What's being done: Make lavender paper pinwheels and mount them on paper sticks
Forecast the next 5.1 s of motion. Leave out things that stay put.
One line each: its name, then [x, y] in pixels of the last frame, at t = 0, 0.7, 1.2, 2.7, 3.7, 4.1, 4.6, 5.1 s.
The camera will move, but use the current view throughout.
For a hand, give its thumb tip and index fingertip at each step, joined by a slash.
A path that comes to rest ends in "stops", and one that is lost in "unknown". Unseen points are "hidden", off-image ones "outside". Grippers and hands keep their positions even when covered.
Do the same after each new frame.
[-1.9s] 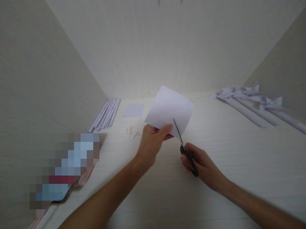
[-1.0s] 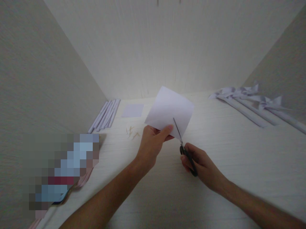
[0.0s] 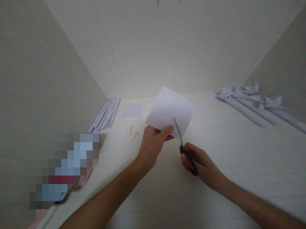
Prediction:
creased lavender paper square: [171, 111] [171, 111] [171, 111] [151, 101] [187, 120] [183, 122] [164, 101] [162, 103]
black-handled scissors: [183, 145] [183, 144] [184, 144] [189, 140] [215, 129] [216, 130] [185, 142] [184, 145]
left hand: [175, 125]/[176, 121] [176, 124]/[177, 121] [176, 125]/[176, 119] [158, 114]/[156, 109] [170, 119]/[178, 128] [183, 135]/[181, 133] [166, 116]/[164, 110] [166, 115]/[164, 110]
right hand: [177, 155]/[187, 160] [178, 154]/[188, 161] [177, 155]/[188, 160] [180, 150]/[188, 154] [193, 136]/[202, 138] [192, 137]/[201, 138] [183, 151]/[181, 156] [183, 156]/[185, 163]

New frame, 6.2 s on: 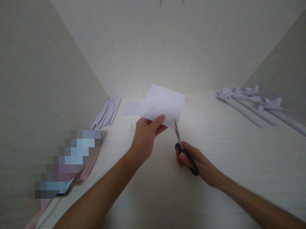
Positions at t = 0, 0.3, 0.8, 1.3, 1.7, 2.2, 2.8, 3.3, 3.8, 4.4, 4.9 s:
right hand: [178, 153]/[179, 157] [178, 153]/[179, 158] [178, 153]/[178, 157] [178, 153]/[178, 157] [177, 152]/[179, 158] [177, 153]/[179, 159] [177, 153]/[182, 160] [177, 154]/[183, 160] [176, 154]/[186, 161] stops

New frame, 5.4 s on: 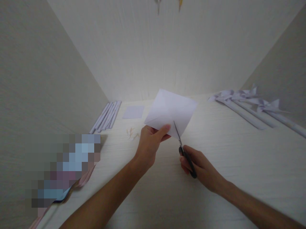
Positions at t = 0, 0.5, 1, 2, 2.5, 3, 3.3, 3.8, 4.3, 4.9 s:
creased lavender paper square: [170, 112] [170, 111] [172, 112] [174, 113] [172, 113] [159, 106] [175, 124] [187, 119] [169, 115] [160, 107]
black-handled scissors: [182, 146] [182, 146] [183, 146] [183, 145] [182, 145] [198, 140] [208, 135] [215, 135] [200, 138] [180, 152]
left hand: [172, 124]/[172, 122] [171, 124]/[171, 120] [173, 124]/[173, 121] [174, 126]/[174, 122] [173, 125]/[172, 122] [155, 115]/[153, 111] [168, 124]/[167, 125] [179, 134]/[179, 138] [170, 125]/[170, 124] [163, 118]/[162, 119]
right hand: [177, 156]/[187, 163] [177, 156]/[187, 163] [177, 156]/[186, 163] [177, 155]/[186, 162] [177, 155]/[186, 162] [184, 148]/[189, 152] [186, 142]/[195, 143] [190, 138]/[201, 142] [179, 148]/[187, 146] [174, 161]/[180, 167]

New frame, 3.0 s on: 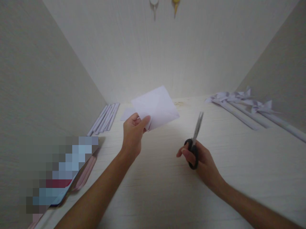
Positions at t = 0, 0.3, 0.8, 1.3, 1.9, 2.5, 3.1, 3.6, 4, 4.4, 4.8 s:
creased lavender paper square: [156, 107] [172, 125] [183, 120] [165, 116] [157, 108] stops
black-handled scissors: [194, 140] [204, 135] [210, 135] [196, 139] [176, 153] stops
left hand: [152, 116]/[150, 113] [164, 125]/[164, 126] [175, 135]/[176, 139] [166, 126]/[166, 125] [160, 119]/[159, 120] [161, 119]/[161, 122] stops
right hand: [180, 148]/[185, 152] [182, 143]/[191, 143] [186, 139]/[197, 142] [175, 148]/[184, 146] [170, 161]/[176, 168] [173, 158]/[179, 167] [171, 160]/[181, 168] stops

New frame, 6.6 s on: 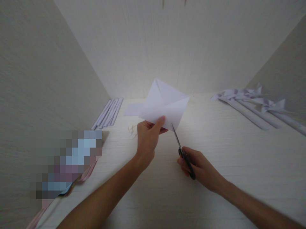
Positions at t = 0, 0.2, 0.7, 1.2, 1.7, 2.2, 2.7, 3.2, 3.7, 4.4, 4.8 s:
creased lavender paper square: [164, 105] [164, 105] [164, 105] [166, 106] [171, 110] [170, 110] [172, 110] [174, 113] stops
left hand: [167, 116]/[167, 120] [167, 116]/[167, 120] [167, 116]/[167, 120] [168, 117]/[168, 120] [173, 121]/[173, 126] [173, 121]/[172, 124] [175, 122]/[175, 126] [175, 125]/[175, 129] stops

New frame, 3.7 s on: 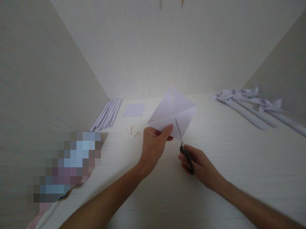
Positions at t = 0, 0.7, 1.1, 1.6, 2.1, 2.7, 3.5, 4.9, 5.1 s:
creased lavender paper square: [174, 113] [174, 113] [175, 114] [174, 114] [160, 105] [176, 124] [186, 123] [164, 107] [164, 107]
black-handled scissors: [183, 145] [184, 145] [184, 145] [183, 145] [180, 149] [223, 134] [215, 134] [182, 149] [182, 149]
left hand: [175, 125]/[175, 128] [176, 126]/[176, 129] [176, 126]/[176, 127] [176, 125]/[176, 128] [164, 116]/[164, 117] [167, 124]/[165, 127] [162, 115]/[179, 127] [170, 118]/[167, 116] [171, 119]/[167, 118]
right hand: [176, 154]/[185, 161] [176, 154]/[185, 161] [176, 153]/[185, 161] [176, 154]/[185, 161] [173, 159]/[184, 164] [196, 137]/[206, 137] [188, 139]/[199, 140] [177, 158]/[185, 167] [177, 158]/[185, 166]

